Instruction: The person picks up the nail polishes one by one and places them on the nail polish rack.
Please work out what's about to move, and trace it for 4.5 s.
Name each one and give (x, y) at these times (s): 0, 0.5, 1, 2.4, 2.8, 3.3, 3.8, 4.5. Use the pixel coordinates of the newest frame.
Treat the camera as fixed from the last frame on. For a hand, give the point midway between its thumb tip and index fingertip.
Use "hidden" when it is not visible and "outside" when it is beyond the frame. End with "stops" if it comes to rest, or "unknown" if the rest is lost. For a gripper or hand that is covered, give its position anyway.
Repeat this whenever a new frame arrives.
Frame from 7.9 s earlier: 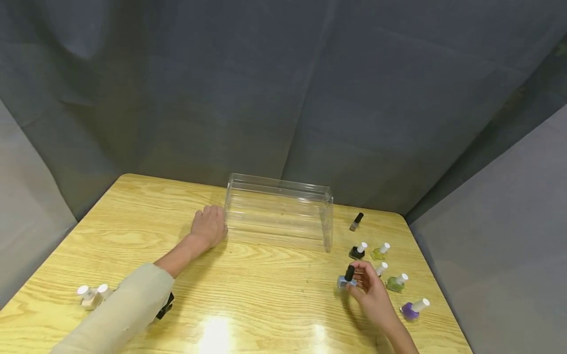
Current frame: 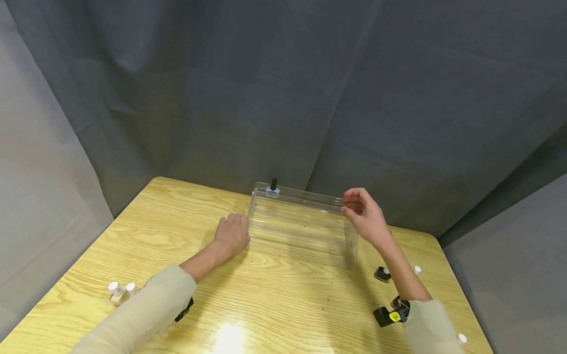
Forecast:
dark red nail polish with white cap: (398, 301) (398, 301) (398, 301) (398, 301) (399, 299) (397, 297) (390, 286) (371, 252)
right hand: (350, 201) (387, 221) (411, 258) (409, 290) (406, 293) (404, 292) (397, 278) (378, 247)

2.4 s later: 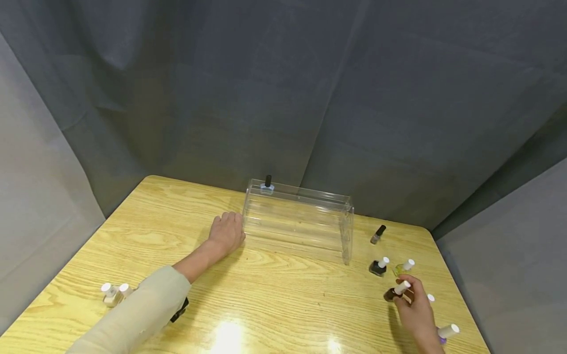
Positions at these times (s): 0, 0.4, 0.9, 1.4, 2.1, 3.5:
dark red nail polish with white cap: (395, 292) (394, 293) (392, 291) (385, 281) (365, 248) (315, 194)
right hand: (403, 283) (400, 286) (398, 285) (392, 272) (373, 242) (323, 189)

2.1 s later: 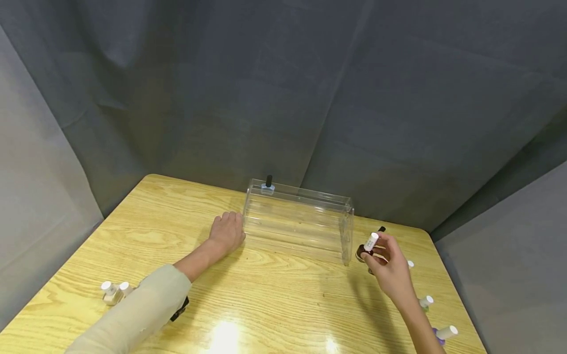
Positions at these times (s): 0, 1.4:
dark red nail polish with white cap: (366, 249) (316, 195)
right hand: (373, 243) (323, 190)

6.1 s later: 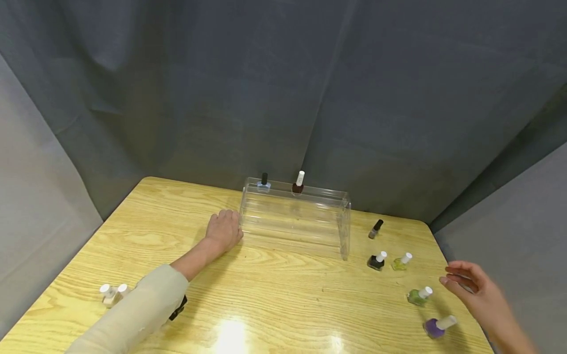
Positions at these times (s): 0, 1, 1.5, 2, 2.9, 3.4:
purple nail polish with white cap: (438, 326) (437, 326) (438, 330) (436, 327) (406, 260) hidden
right hand: (446, 269) (438, 315) (437, 320) (441, 321) (412, 253) unknown

